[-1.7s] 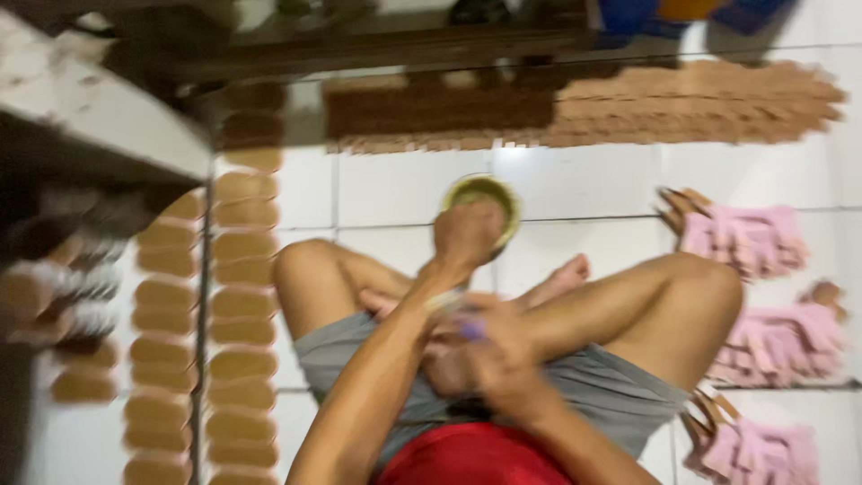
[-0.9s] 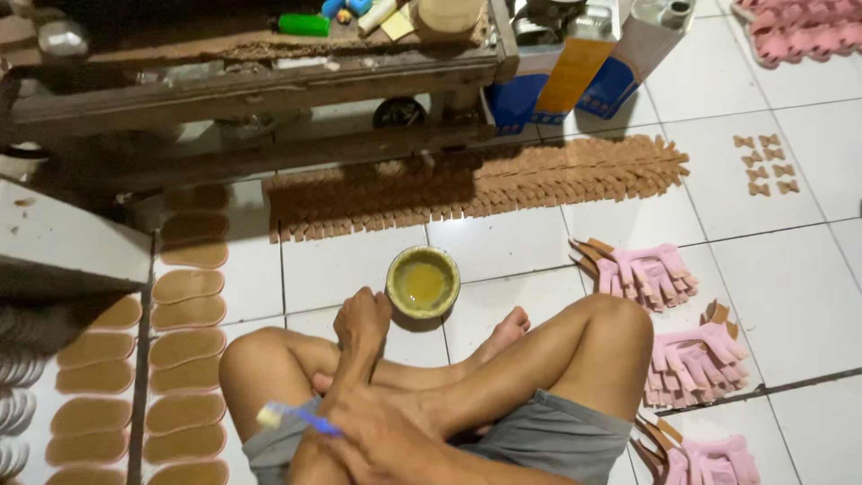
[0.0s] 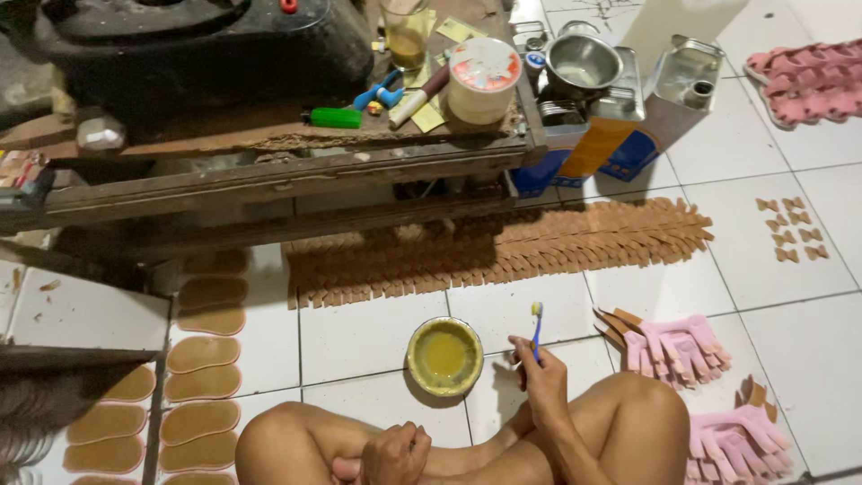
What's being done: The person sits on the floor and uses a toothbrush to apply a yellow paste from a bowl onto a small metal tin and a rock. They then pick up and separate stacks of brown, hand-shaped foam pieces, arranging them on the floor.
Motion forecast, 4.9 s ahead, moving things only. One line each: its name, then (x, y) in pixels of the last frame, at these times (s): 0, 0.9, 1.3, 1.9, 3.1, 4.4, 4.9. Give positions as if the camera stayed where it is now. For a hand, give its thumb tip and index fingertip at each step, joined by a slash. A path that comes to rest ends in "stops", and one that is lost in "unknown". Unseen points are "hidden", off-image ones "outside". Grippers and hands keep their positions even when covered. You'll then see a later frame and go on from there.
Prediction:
blue toothbrush: (536, 331) (609, 273) (632, 269) (635, 256) (636, 253) (576, 313) (579, 316)
metal tin with orange side: (603, 121) (603, 121) (603, 121) (603, 121) (637, 95) (301, 349) (335, 370)
white screw cap: (535, 61) (535, 61) (535, 61) (535, 61) (600, 8) (293, 289) (359, 335)
shiny steel bowl: (582, 62) (582, 62) (582, 75) (558, 80) (567, 87) stops
left hand: (419, 426)/(411, 438) (515, 328)/(508, 325) (592, 144)/(599, 115) (540, 107)/(538, 111) (640, 84)/(652, 56) (259, 401)/(281, 379) (291, 388)/(310, 356)
right hand: (521, 346)/(510, 343) (591, 276)/(581, 270) (614, 270)/(599, 262) (617, 261)/(601, 253) (615, 257)/(601, 253) (560, 325)/(550, 321) (562, 328)/(554, 325)

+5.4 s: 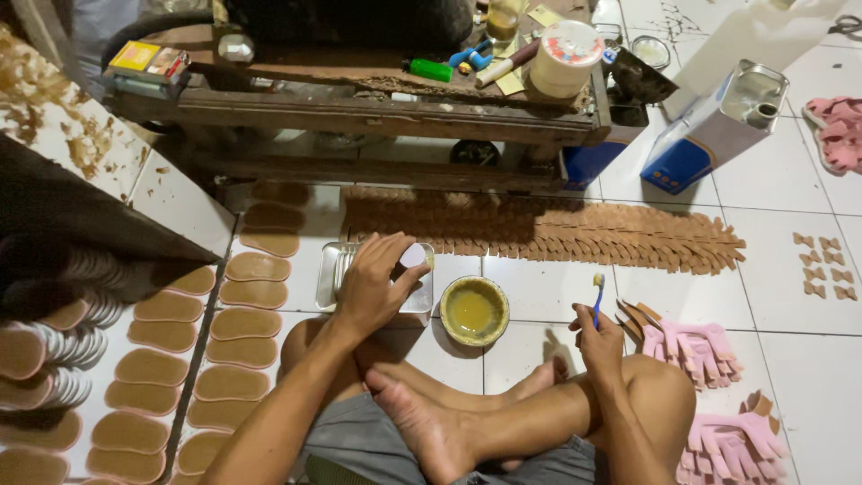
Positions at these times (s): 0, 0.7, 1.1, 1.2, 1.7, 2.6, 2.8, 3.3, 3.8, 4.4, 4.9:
blue toothbrush: (597, 300) (576, 302) (551, 297) (534, 294) (568, 357) (503, 264) (567, 323) (540, 375) (475, 337) (423, 321) (440, 307)
yellow paste bowl: (474, 311) (474, 311) (474, 311) (474, 311) (483, 373) (360, 351) (410, 344) (374, 317) (401, 312) (431, 310) (440, 310)
metal tin with orange side: (377, 280) (377, 280) (377, 280) (377, 280) (377, 280) (413, 300) (480, 312) (496, 320) stops
white screw cap: (412, 256) (372, 284) (369, 289) (369, 289) (369, 289) (411, 296) (473, 307) (464, 309) hidden hidden hidden
left hand: (425, 268)/(412, 240) (385, 299)/(373, 277) (435, 351)/(435, 343) (435, 336)/(439, 331) (442, 362)/(463, 351) (312, 344)/(351, 322) (369, 317)/(412, 304) (318, 315)/(367, 293) (336, 284)/(393, 271) (380, 261)/(431, 272) (393, 251)/(438, 268)
right hand: (579, 306)/(572, 305) (560, 306)/(554, 309) (535, 300)/(528, 291) (519, 298)/(510, 288) (552, 360)/(531, 350) (486, 277)/(468, 271) (552, 322)/(536, 308) (523, 379)/(508, 357) (513, 373)/(498, 333) (468, 352)/(455, 325) (487, 337)/(467, 311)

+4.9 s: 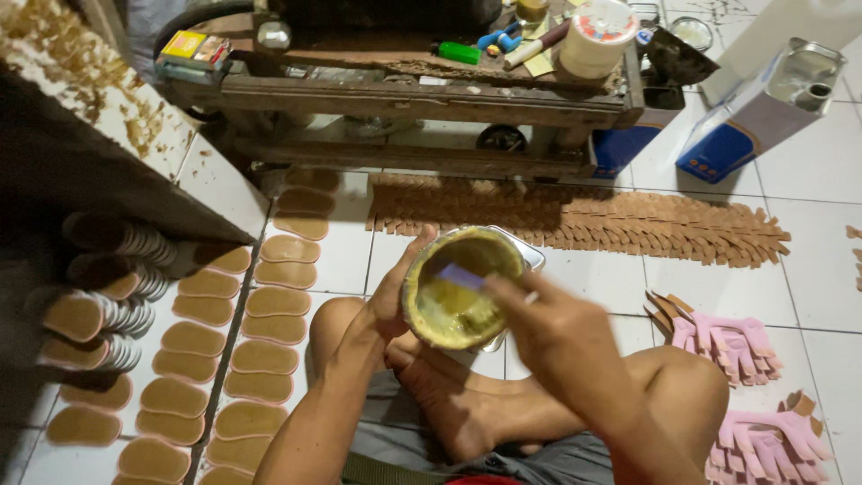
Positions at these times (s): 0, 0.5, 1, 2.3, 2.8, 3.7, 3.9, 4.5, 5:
blue toothbrush: (465, 279) (476, 272) (470, 277) (490, 278) (483, 288) (500, 317) (508, 312) (516, 334) (489, 338)
yellow paste bowl: (465, 287) (458, 278) (468, 263) (470, 263) (472, 265) (489, 288) (492, 296) (488, 304) (487, 310)
left hand: (420, 227)/(463, 246) (421, 217)/(452, 247) (437, 214)/(482, 219) (452, 209)/(494, 215) (456, 214)/(498, 219) (476, 252)/(511, 244) (487, 275)/(514, 255) (479, 276)/(509, 258) (472, 275)/(498, 261)
right hand: (511, 309)/(491, 283) (522, 305)/(501, 276) (507, 309)/(493, 279) (526, 308)/(505, 276) (515, 317)/(499, 288) (550, 362)/(522, 317) (555, 358)/(524, 316) (560, 380)/(536, 333) (528, 387)/(500, 340)

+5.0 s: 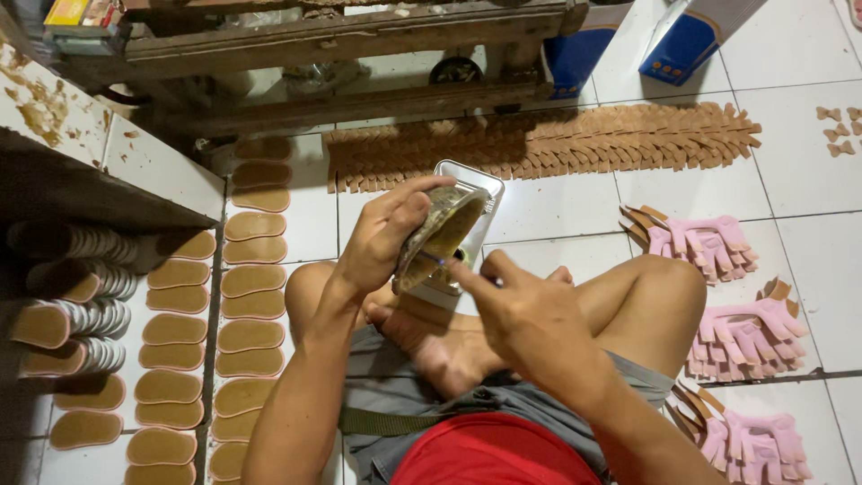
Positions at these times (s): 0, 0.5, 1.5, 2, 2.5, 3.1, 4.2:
blue toothbrush: (447, 264) (449, 260) (470, 243) (457, 267) (479, 241) (478, 269) (489, 259)
yellow paste bowl: (440, 236) (439, 239) (443, 242) (451, 234) (447, 239) (437, 240) (459, 250)
left hand: (417, 201)/(447, 186) (422, 204)/(446, 188) (433, 214)/(455, 194) (440, 217)/(458, 193) (439, 224)/(461, 198) (431, 226)/(453, 196) (452, 249)/(472, 200)
right hand: (493, 306)/(457, 263) (495, 290)/(456, 257) (508, 279)/(479, 243) (507, 307)/(472, 263) (520, 280)/(493, 239) (531, 305)/(501, 266) (508, 290)/(497, 265)

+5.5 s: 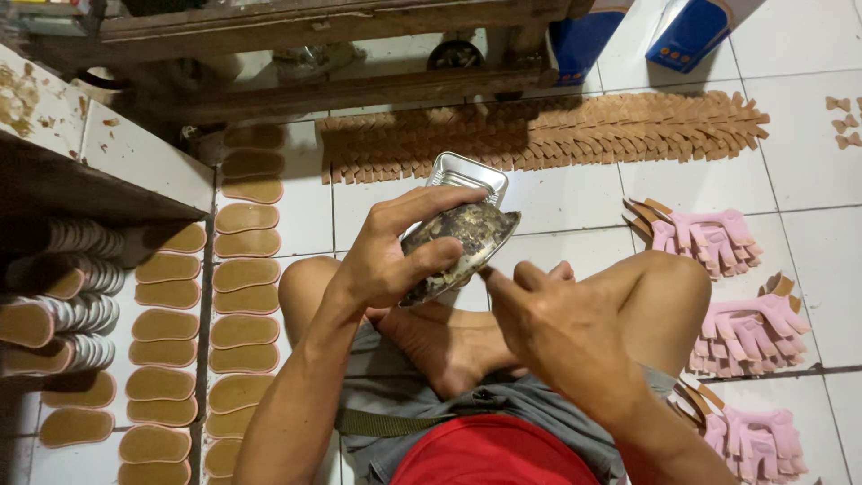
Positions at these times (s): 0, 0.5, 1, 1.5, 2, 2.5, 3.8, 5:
blue toothbrush: (483, 271) (484, 273) (505, 252) (477, 260) (491, 249) (478, 262) (486, 257) (484, 268)
yellow paste bowl: (461, 248) (455, 247) (455, 247) (441, 217) (458, 223) (309, 187) (364, 215) (364, 215)
metal tin with orange side: (467, 183) (467, 183) (467, 183) (467, 183) (467, 183) (467, 183) (467, 183) (433, 198)
left hand: (454, 250)/(473, 194) (453, 249)/(473, 197) (450, 253)/(468, 196) (405, 241)/(463, 149) (426, 230)/(471, 159) (238, 192)/(283, 157) (351, 207)/(337, 189) (406, 224)/(418, 204)
right hand: (511, 295)/(498, 272) (515, 304)/(498, 273) (532, 290)/(521, 255) (514, 294)/(502, 263) (521, 285)/(506, 252) (511, 296)/(499, 264) (515, 291)/(507, 258) (519, 303)/(498, 273)

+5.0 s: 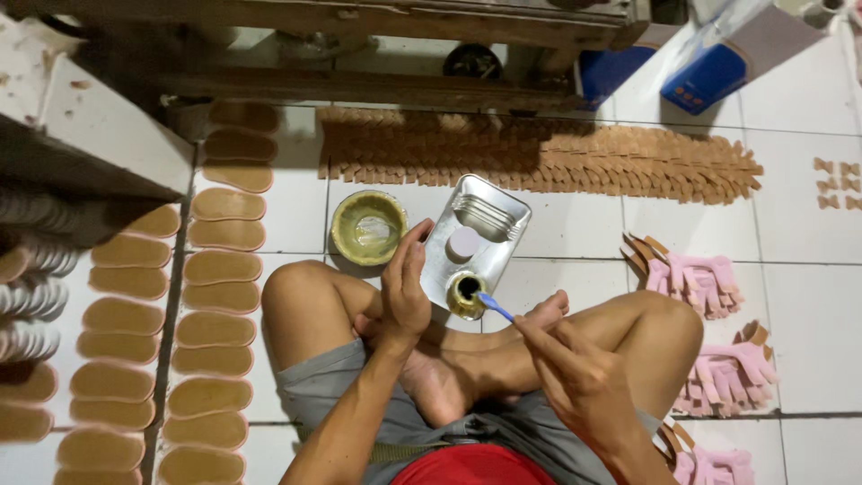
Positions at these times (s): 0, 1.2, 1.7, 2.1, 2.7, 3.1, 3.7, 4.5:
blue toothbrush: (497, 307) (503, 307) (513, 312) (522, 314) (532, 312) (535, 301) (536, 326) (542, 303)
metal tin with orange side: (471, 247) (473, 249) (488, 251) (497, 251) (504, 253) (505, 250) (512, 249) (514, 251)
left hand: (414, 245)/(427, 223) (436, 250)/(448, 233) (448, 255)/(457, 238) (452, 258)/(461, 241) stops
right hand: (529, 348)/(514, 317) (542, 357)/(526, 320) (553, 361)/(538, 325) (562, 366)/(548, 329) (568, 354)/(553, 316) (573, 345)/(558, 311) (576, 379)/(558, 338) (587, 355)/(572, 318)

